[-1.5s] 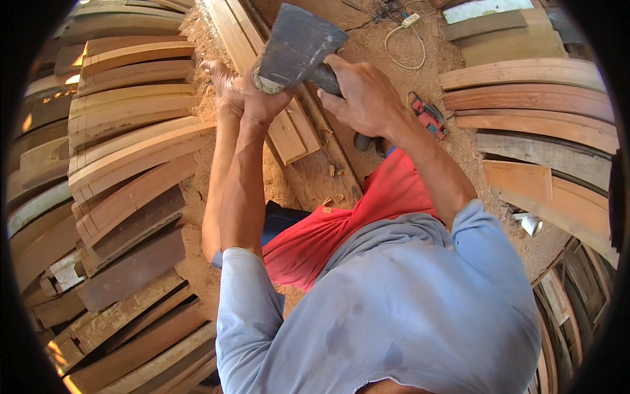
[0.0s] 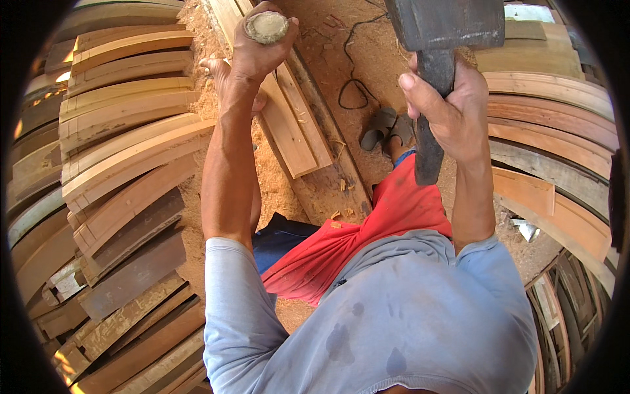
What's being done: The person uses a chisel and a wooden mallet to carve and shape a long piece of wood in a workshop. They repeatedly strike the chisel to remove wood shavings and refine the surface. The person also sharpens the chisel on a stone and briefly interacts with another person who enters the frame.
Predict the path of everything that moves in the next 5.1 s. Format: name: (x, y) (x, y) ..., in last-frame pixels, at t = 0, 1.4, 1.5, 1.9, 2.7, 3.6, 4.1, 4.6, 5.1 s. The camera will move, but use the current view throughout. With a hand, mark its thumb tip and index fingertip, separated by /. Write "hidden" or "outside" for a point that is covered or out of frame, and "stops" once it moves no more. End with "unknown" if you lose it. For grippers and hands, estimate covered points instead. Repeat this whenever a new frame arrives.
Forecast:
dark metal hatchet used as a mallet: (438, 54) (349, 33) (365, 28) (414, 33) (349, 116) (359, 201) stops
wide chisel with dark handle: (266, 34) (237, 40) (239, 32) (251, 26) (227, 40) (342, 163) (305, 41) (323, 55) (310, 38)
left hand: (293, 23)/(283, 23) (263, 22)/(253, 23) (266, 15)/(257, 17) (277, 13)/(268, 12) (251, 18)/(238, 21) (392, 207)/(404, 201) (289, 144)/(271, 138) (289, 143)/(273, 139) (286, 151)/(276, 150)
right hand: (404, 74)/(412, 68) (345, 62)/(357, 47) (357, 50)/(361, 35) (378, 13)/(381, 2) (353, 149)/(364, 136) (338, 151)/(330, 153) (291, 40)/(296, 41) (289, 58)/(300, 58) (276, 45)/(284, 44)

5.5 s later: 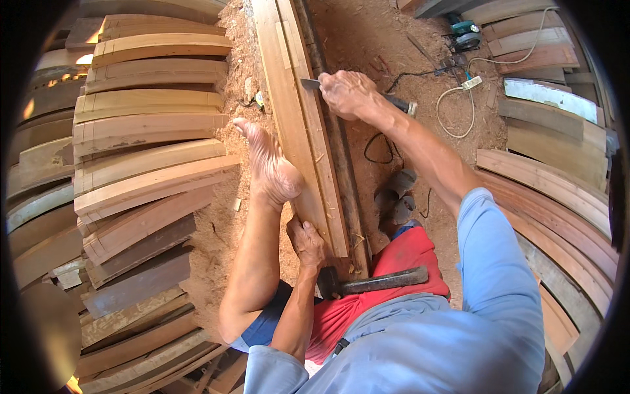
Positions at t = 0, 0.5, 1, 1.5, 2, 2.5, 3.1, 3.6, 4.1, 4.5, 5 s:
wide chisel with dark handle: (359, 96) (354, 82) (371, 164) (376, 208) (376, 229) (377, 239) (386, 198) (373, 167) (357, 89) (359, 93) (361, 112)
left hand: (308, 222)/(299, 213) (310, 224)/(301, 215) (310, 224)/(301, 216) (305, 215)/(301, 208) (303, 219)/(302, 208) (299, 217)/(302, 207) (327, 219)/(295, 202) (316, 223)/(299, 211) stops
right hand: (330, 94)/(331, 94) (321, 78)/(328, 81) (336, 159)/(345, 157) (345, 201)/(352, 197) (346, 223)/(356, 219) (348, 233)/(355, 230) (357, 189)/(357, 181) (338, 157)/(342, 153) (320, 88)/(327, 86) (324, 89)/(327, 88) (324, 106)/(330, 106)

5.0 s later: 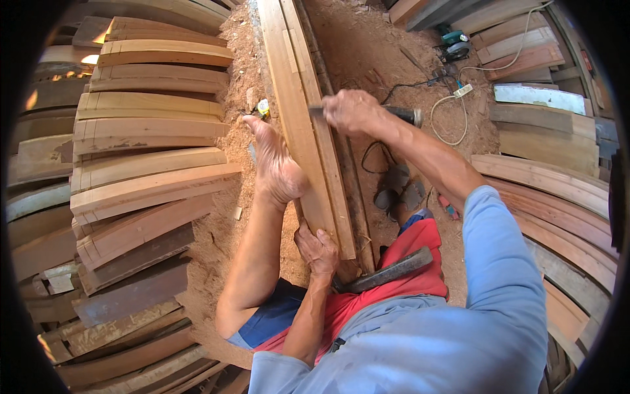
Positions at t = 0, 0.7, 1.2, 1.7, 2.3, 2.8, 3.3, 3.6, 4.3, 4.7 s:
wide chisel with dark handle: (366, 114) (381, 180) (378, 165) (383, 192) (397, 254) (392, 261) (384, 199) (393, 250) (398, 239) (385, 229)
long grooved wooden plank: (297, 98) (297, 98) (297, 98) (297, 98) (297, 98) (297, 98) (297, 98) (297, 98) (300, 125) (300, 96)
left hand: (321, 232)/(303, 219) (321, 228)/(303, 216) (317, 230)/(306, 216) (315, 229)/(305, 215) (329, 220)/(299, 208) (380, 275)/(396, 254) (319, 235)/(308, 219) (319, 234)/(311, 217) (318, 228)/(314, 215) (322, 226)/(316, 215)
right hand: (331, 108)/(336, 109) (345, 180)/(351, 176) (343, 165)/(350, 163) (348, 192)/(355, 188) (371, 249)/(377, 245) (384, 219)/(380, 224) (350, 195)/(353, 193) (363, 249)/(364, 244) (368, 243)/(379, 228) (356, 221)/(367, 218)

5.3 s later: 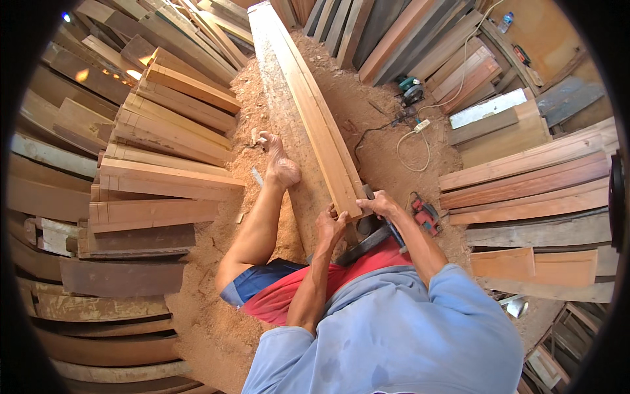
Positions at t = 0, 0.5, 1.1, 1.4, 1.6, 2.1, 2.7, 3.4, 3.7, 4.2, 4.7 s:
wide chisel with dark handle: (385, 218) (372, 213) (373, 223) (356, 215) (355, 219) (309, 189) (312, 158) (307, 132) (314, 168) (302, 160) (282, 110)
long grooved wooden plank: (310, 103) (306, 122) (301, 129) (286, 132) stops
left hand: (344, 214)/(333, 203) (331, 216)/(328, 213) (332, 210)/(326, 202) (348, 230)/(343, 199) (354, 227)/(353, 196) (317, 161)/(313, 167) (316, 133)/(311, 135) (317, 109)/(309, 114) (321, 138)/(317, 143) (307, 131)/(304, 138) (290, 98)/(289, 100)
right hand: (357, 203)/(365, 207) (340, 221)/(359, 209) (351, 205)/(354, 198) (351, 180)/(348, 176) (329, 196)/(326, 181) (323, 222)/(322, 211) (314, 188)/(316, 179) (309, 166)/(310, 158) (318, 194)/(317, 185) (316, 188)/(313, 178) (296, 137)/(301, 133)

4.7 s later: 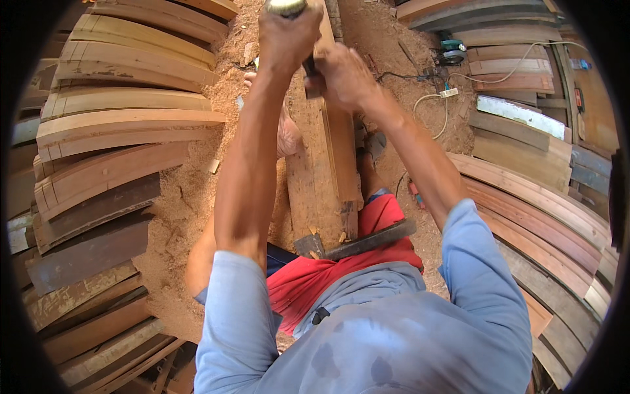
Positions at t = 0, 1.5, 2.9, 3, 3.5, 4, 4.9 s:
dark metal hatchet used as a mallet: (350, 246) (350, 246) (350, 246) (350, 246) (412, 215) (411, 233) (401, 247)
wide chisel with dark handle: (299, 39) (396, 201) (374, 225) (370, 226) (436, 235) (409, 271) (407, 272)
long grooved wooden plank: (328, 47) (328, 47) (328, 47) (328, 47) (328, 47) (328, 47) (303, 10)
left hand: (320, 25)/(316, 27) (331, 219)/(341, 202) (200, 239)/(191, 225) (172, 266)/(163, 255) (195, 257)/(191, 236) (278, 208)/(274, 184) (310, 133)/(280, 123)
right hand: (311, 84)/(320, 78) (393, 189)/(387, 177) (357, 243)/(365, 220) (360, 243)/(367, 223) (423, 236)/(429, 230) (405, 258)/(405, 258) (403, 262)/(405, 264)

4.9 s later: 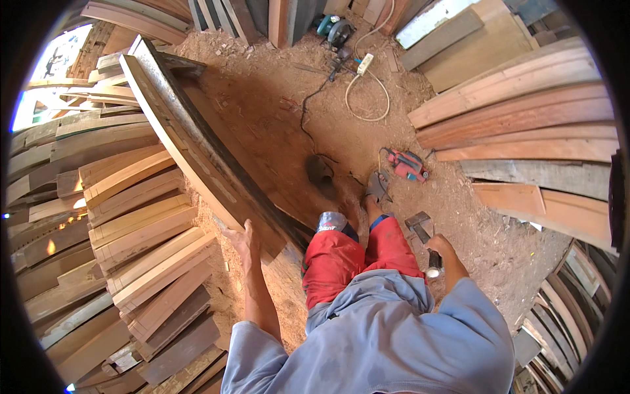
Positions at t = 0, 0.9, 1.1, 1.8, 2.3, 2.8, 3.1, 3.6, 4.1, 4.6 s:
dark metal hatchet used as a mallet: (422, 231) (265, 74) (265, 74) (265, 74) hidden hidden hidden hidden hidden hidden
wide chisel with dark handle: (433, 254) (339, 87) (334, 111) (226, 61) hidden hidden hidden hidden hidden hidden
long grooved wooden plank: (182, 160) (182, 137) (181, 134) (177, 116) (212, 132) (208, 127) (198, 120) (212, 119) (217, 118) (224, 110)
left hand: (247, 222)/(229, 227) (269, 222)/(246, 230) (272, 220)/(252, 228) (280, 221)/(270, 232) (276, 212)/(265, 223) (282, 210)/(269, 220) (265, 199)/(257, 214) (227, 150)/(212, 158) (230, 147)/(215, 154) (232, 145)/(215, 155)
right hand: (423, 248)/(428, 247) (314, 86)/(320, 90) (324, 110)/(328, 114) (218, 60)/(221, 60) (180, 116)/(188, 97) (178, 113)/(187, 98) (183, 111)/(187, 99) (161, 87)/(178, 79) (175, 79)/(168, 82) (160, 74)/(170, 77)

